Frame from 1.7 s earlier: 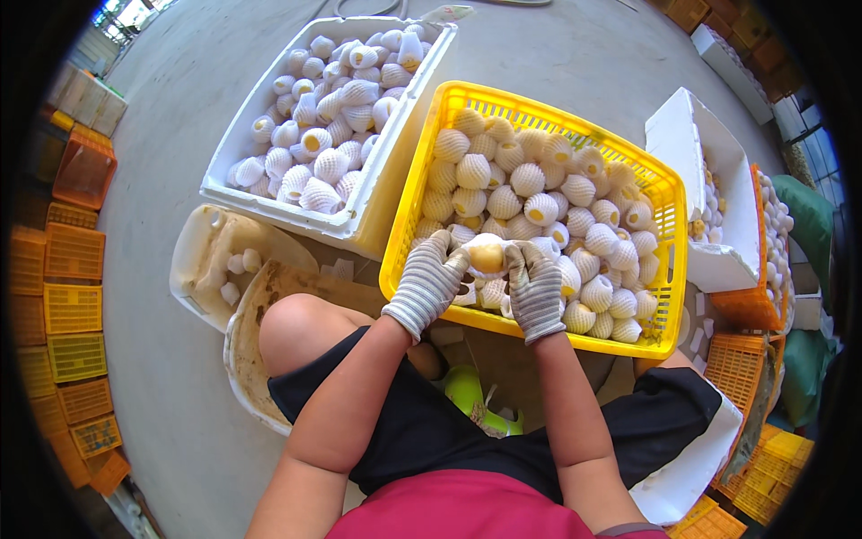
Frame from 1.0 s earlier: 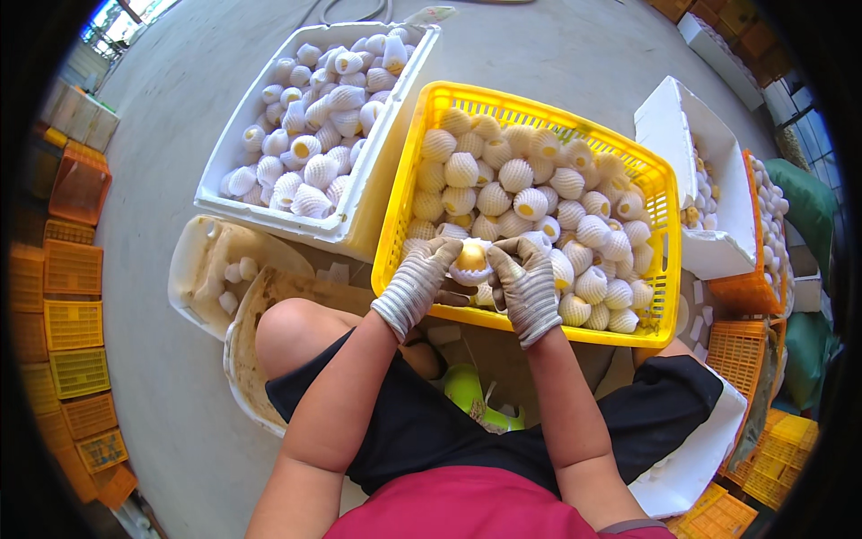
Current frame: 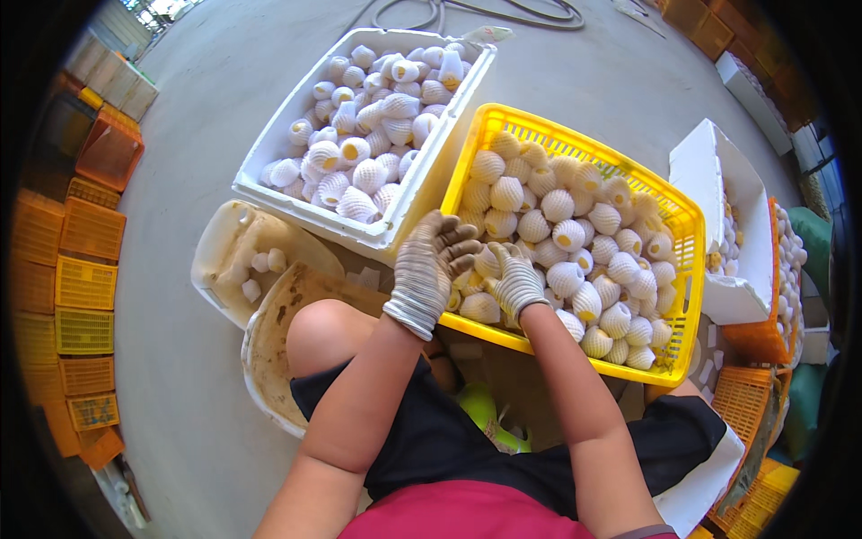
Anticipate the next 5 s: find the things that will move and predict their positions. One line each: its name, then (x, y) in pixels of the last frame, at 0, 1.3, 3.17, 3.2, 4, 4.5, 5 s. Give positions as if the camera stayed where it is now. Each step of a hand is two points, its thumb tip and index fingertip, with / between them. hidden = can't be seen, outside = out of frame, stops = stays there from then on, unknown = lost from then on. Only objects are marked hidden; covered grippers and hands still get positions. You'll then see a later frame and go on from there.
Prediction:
yellow fruit in white foam net: hidden (531, 280) (513, 280) (513, 281) (442, 193) hidden hidden
left hand: (435, 211)/(455, 222) (518, 275)/(516, 252) (508, 288)/(498, 265) (505, 286)/(497, 265) (406, 192)/(432, 192) (484, 235)/(492, 238) (527, 279)/(524, 257)
right hand: (489, 280)/(493, 247) (557, 264)/(519, 283) (525, 279)/(511, 273) (523, 280)/(514, 272) (554, 260)/(542, 247) (557, 298)/(572, 262) (558, 272)/(533, 253)

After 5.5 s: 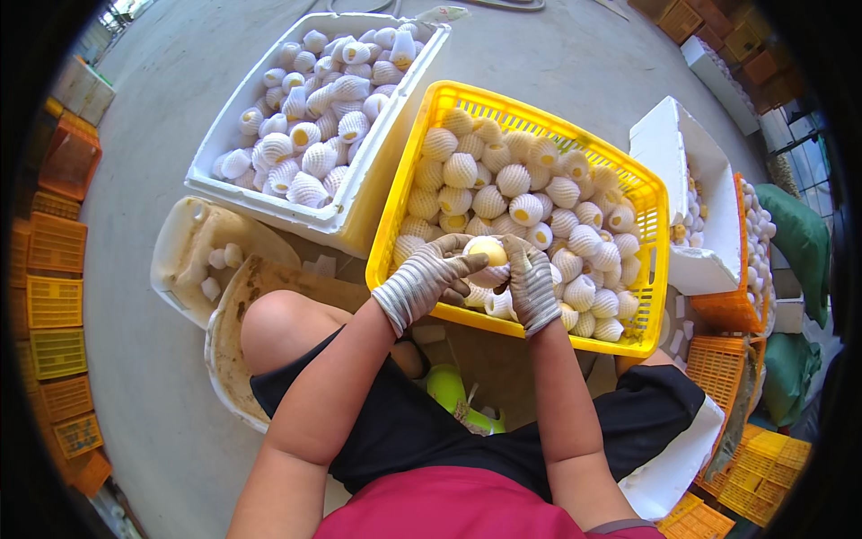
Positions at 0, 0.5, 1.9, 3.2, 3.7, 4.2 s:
yellow fruit in white foam net: (485, 260) (485, 276) (521, 272) (780, 292) hidden hidden
left hand: (486, 255)/(484, 249) (482, 255)/(484, 257) (476, 237)/(481, 236) (494, 330)/(492, 312) (510, 332)/(501, 320) (532, 302)/(522, 309)
right hand: (511, 234)/(489, 245) (505, 229)/(490, 255) (537, 258)/(523, 243) (786, 299)/(780, 296) (714, 285)/(712, 283) (572, 295)/(574, 284)

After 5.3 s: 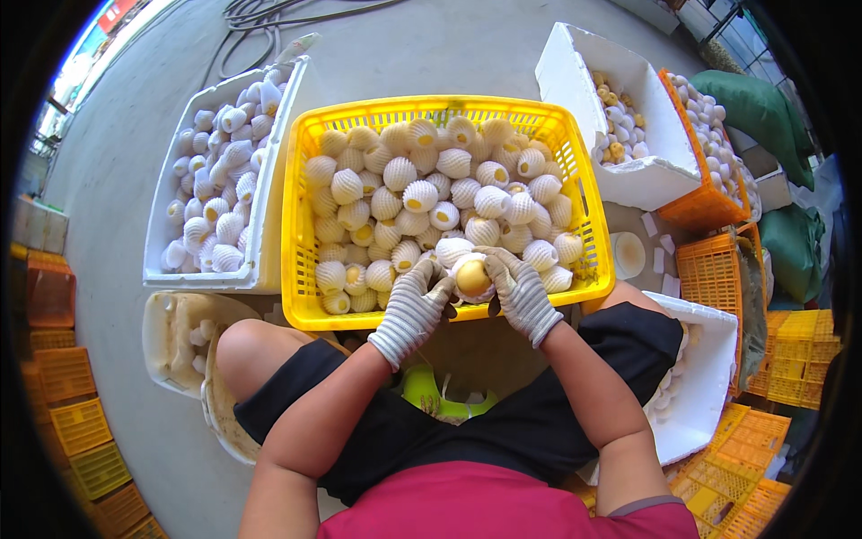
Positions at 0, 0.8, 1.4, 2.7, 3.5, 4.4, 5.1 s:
yellow fruit in white foam net: (473, 278) (457, 274) (299, 225) (254, 436) stops
left hand: (455, 278)/(451, 284) (435, 265)/(444, 256) (283, 218)/(319, 211) (268, 233)/(273, 226) (357, 276)/(345, 272) (354, 276)/(356, 267) (354, 270)/(363, 267)
right hand: (485, 260)/(475, 255) (457, 284)/(461, 253) (472, 271)/(469, 259) (347, 293)/(335, 256) (377, 260)/(378, 243) (389, 262)/(385, 250) (384, 271)/(382, 256)

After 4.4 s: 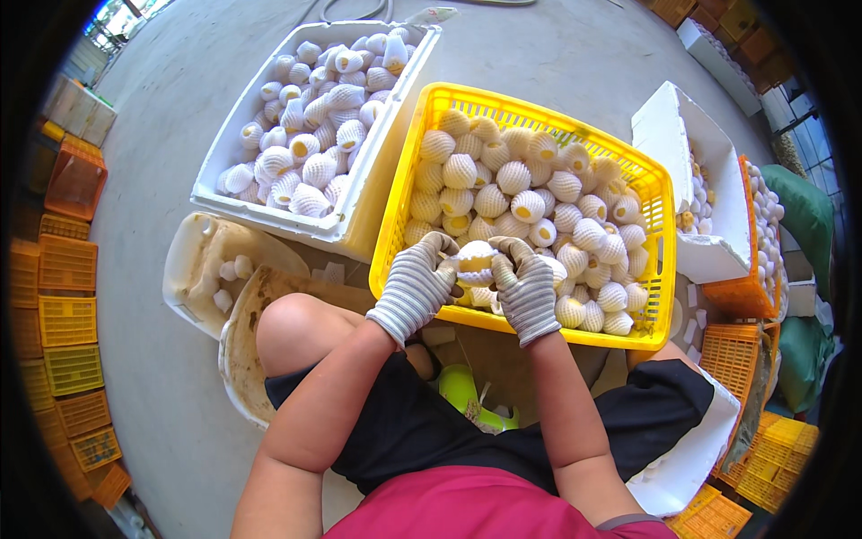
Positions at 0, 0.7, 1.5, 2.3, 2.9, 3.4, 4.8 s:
yellow fruit in white foam net: (475, 263) (472, 271) (472, 278) (483, 289) (478, 283) (481, 281) hidden
left hand: (455, 264)/(458, 255) (460, 258)/(463, 257) (463, 256)/(481, 274) (470, 250)/(491, 275) (460, 241)/(492, 265) (491, 267)/(500, 260) (294, 341)/(287, 339)
right hand: (495, 261)/(491, 247) (497, 269)/(493, 253) (474, 295)/(493, 250) (465, 307)/(495, 265) (473, 313)/(488, 258) (469, 306)/(481, 247) (539, 307)/(517, 290)

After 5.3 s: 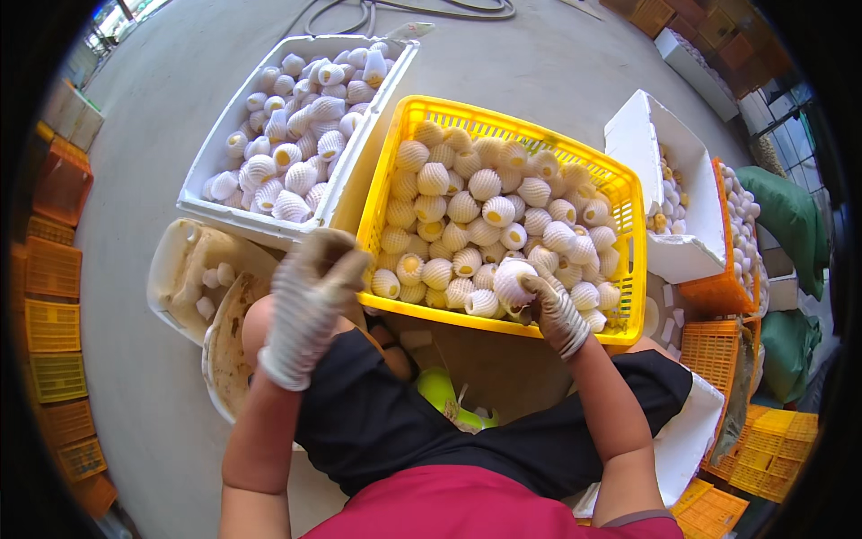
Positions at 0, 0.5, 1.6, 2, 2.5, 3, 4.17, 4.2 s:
yellow fruit in white foam net: (515, 283) (495, 305) (240, 249) hidden hidden hidden hidden hidden
yellow fruit in white foam net: hidden (518, 272) (518, 272) (518, 271) (517, 277) (498, 303) (213, 319) (220, 331)
left hand: (361, 253)/(352, 249) (475, 298)/(469, 308) (236, 245)/(231, 234) (275, 366)/(265, 366) (224, 284)/(224, 282) (477, 303)/(466, 304) (224, 316)/(206, 307) (228, 326)/(214, 318)
right hand: (527, 273)/(511, 266) (517, 291)/(505, 300) (518, 287)/(527, 253) (522, 260)/(518, 266) (534, 262)/(513, 271) (513, 289)/(504, 286) (511, 300)/(506, 273) (503, 308)/(494, 279)

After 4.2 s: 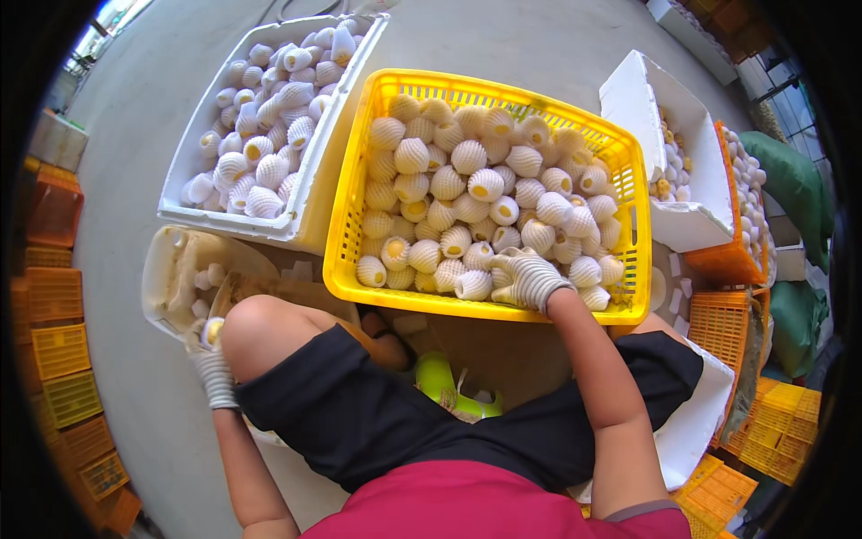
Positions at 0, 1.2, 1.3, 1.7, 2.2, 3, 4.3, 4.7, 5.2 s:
yellow fruit in white foam net: hidden (476, 297) (468, 296) (451, 289) (446, 295) (256, 141) hidden hidden hidden
yellow fruit in white foam net: hidden hidden hidden hidden hidden hidden (466, 285) (467, 279) (427, 249)
left hand: (221, 327)/(206, 320) (455, 296)/(459, 290) (448, 292)/(457, 289) (433, 266)/(464, 274) (423, 262)/(463, 282) (346, 211)/(364, 209) (455, 275)/(447, 274) (448, 272)/(443, 277) (444, 265)/(430, 228)
right hand: (501, 289)/(490, 258) (502, 276)/(486, 271) (503, 276)/(484, 275) (471, 307)/(472, 278) (501, 289)/(500, 267) (468, 290)/(470, 259) (482, 262)/(469, 241) (490, 265)/(467, 257) (456, 263)/(443, 243)

